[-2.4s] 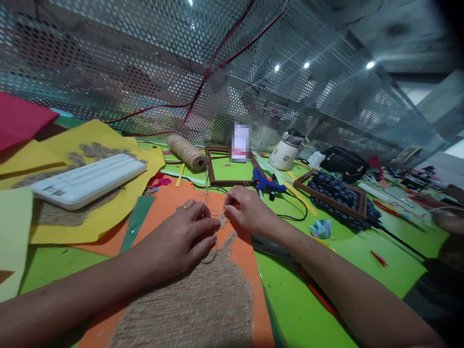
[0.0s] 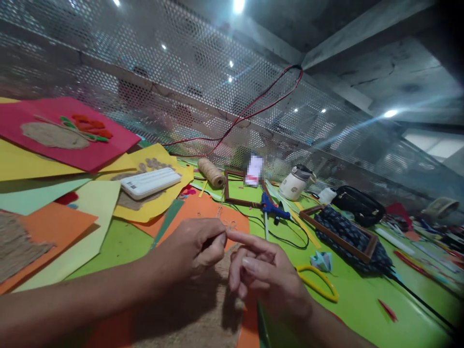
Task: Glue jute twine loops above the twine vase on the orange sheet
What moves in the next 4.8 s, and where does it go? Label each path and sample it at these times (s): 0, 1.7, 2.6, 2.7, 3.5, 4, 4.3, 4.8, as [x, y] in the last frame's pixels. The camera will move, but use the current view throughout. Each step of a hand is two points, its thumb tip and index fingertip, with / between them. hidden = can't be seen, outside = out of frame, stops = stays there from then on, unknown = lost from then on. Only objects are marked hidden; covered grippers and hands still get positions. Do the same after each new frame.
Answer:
left hand: [221, 235]/[209, 254] [223, 245]/[219, 261] [218, 251]/[211, 263] [217, 255]/[209, 266] [218, 236]/[221, 241] [217, 243]/[216, 247] [214, 251]/[213, 256] [217, 240]/[207, 250]
right hand: [244, 266]/[225, 238] [238, 262]/[224, 243] [226, 275]/[214, 251] [224, 275]/[213, 261] [253, 230]/[260, 235] [245, 231]/[252, 247] [240, 240]/[238, 240] [281, 242]/[279, 246]

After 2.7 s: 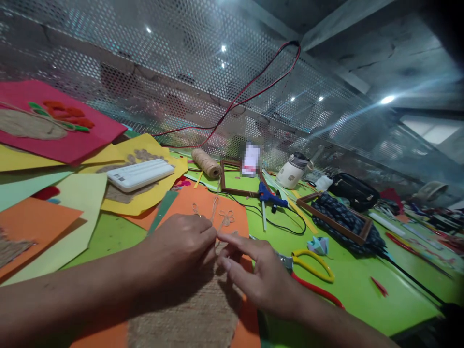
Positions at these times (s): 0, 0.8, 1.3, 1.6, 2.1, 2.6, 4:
blue hot glue gun: [269, 197] [269, 197] [269, 197] [269, 197] [269, 197] [270, 192] [253, 202]
short piece of jute twine: hidden [221, 231] [220, 234] [220, 236] [217, 231] [215, 218] [211, 218]
left hand: [213, 244]/[205, 256] [214, 225]/[218, 230] [213, 232]/[213, 236] [211, 241]/[210, 246] [213, 229]/[204, 239] [209, 203]/[197, 211] [201, 209]/[199, 216]
right hand: [220, 263]/[209, 250] [249, 218]/[257, 223] [242, 220]/[249, 235] [237, 229]/[235, 229] [279, 229]/[276, 233] [278, 206]/[272, 206] [258, 217]/[250, 210]

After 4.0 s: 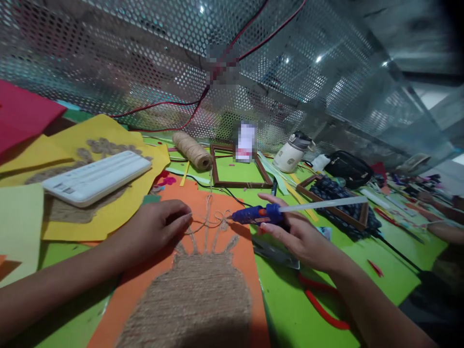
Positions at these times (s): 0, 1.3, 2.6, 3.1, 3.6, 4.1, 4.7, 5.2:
blue hot glue gun: [260, 215] [244, 221] [245, 217] [241, 220] [242, 218] [243, 219] [243, 217] [247, 213]
short piece of jute twine: [205, 224] [208, 226] [209, 230] [209, 232] [208, 230] [220, 225] [220, 221] [221, 221]
left hand: [192, 218]/[190, 223] [194, 217]/[193, 225] [196, 223]/[197, 232] [197, 225]/[197, 236] [197, 226]/[192, 241] [217, 227]/[211, 234] [213, 223]/[214, 230] [213, 224]/[213, 231]
right hand: [264, 226]/[252, 215] [253, 236]/[246, 209] [256, 231]/[250, 207] [254, 235]/[248, 209] [254, 233]/[248, 210] [252, 232]/[246, 210] [254, 232]/[246, 210] [256, 228]/[251, 207]

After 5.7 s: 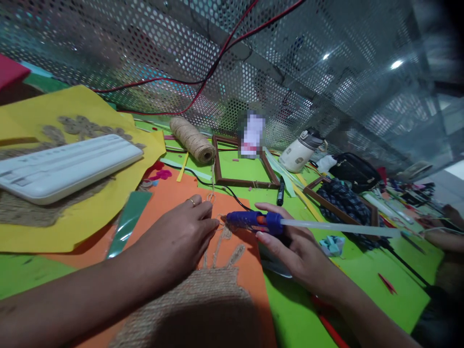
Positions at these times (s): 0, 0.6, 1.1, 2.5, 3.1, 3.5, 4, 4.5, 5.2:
blue hot glue gun: [257, 222] [256, 223] [254, 225] [264, 225] [263, 229] [261, 235] stops
right hand: [260, 235]/[251, 210] [260, 236]/[251, 213] [258, 238]/[251, 216] [268, 237]/[257, 224] [267, 242]/[256, 224] [266, 250]/[254, 230] [268, 244]/[258, 228] [266, 248]/[256, 227] [265, 246]/[256, 226]

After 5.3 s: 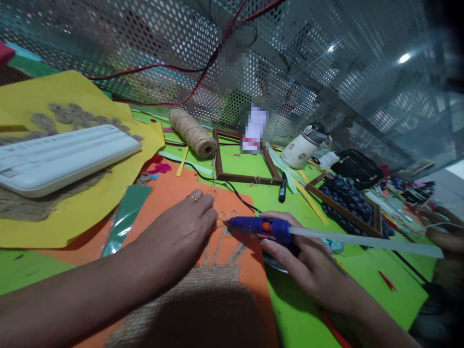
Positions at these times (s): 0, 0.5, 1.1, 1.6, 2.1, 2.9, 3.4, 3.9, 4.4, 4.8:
blue hot glue gun: [263, 228] [264, 228] [265, 221] [267, 219] [267, 220] [267, 229] [268, 232] stops
left hand: [210, 224]/[208, 234] [209, 224]/[206, 235] [205, 224]/[205, 233] [205, 218]/[204, 228] [209, 225]/[204, 235] [224, 226]/[216, 236] [221, 223]/[211, 233] [198, 221]/[188, 230] [198, 217]/[187, 226] [222, 225]/[208, 239]
right hand: [268, 244]/[258, 223] [269, 242]/[253, 229] [272, 232]/[259, 222] [272, 228]/[261, 215] [271, 229]/[261, 219] [273, 244]/[261, 226] [274, 249]/[261, 235] [275, 248]/[261, 238] [274, 250]/[257, 240] [273, 250]/[257, 241]

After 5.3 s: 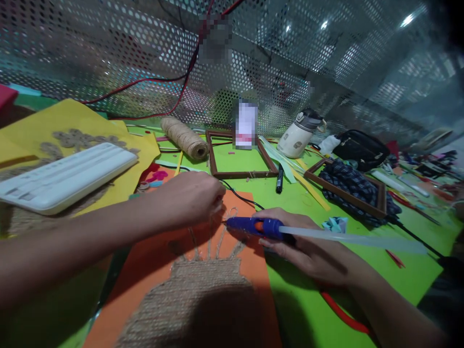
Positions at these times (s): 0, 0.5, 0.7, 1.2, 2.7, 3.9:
short piece of jute twine: [220, 215] [226, 218] [229, 218] [228, 219] [229, 222] [227, 224]
left hand: [217, 200]/[208, 209] [226, 209]/[222, 217] [227, 211]/[222, 220] [225, 212]/[220, 220] [224, 220]/[215, 229] [223, 221]/[204, 230]
right hand: [263, 241]/[249, 237] [267, 243]/[255, 241] [267, 244]/[253, 238] [267, 247]/[253, 238] [272, 236]/[261, 229] [268, 237]/[256, 231]

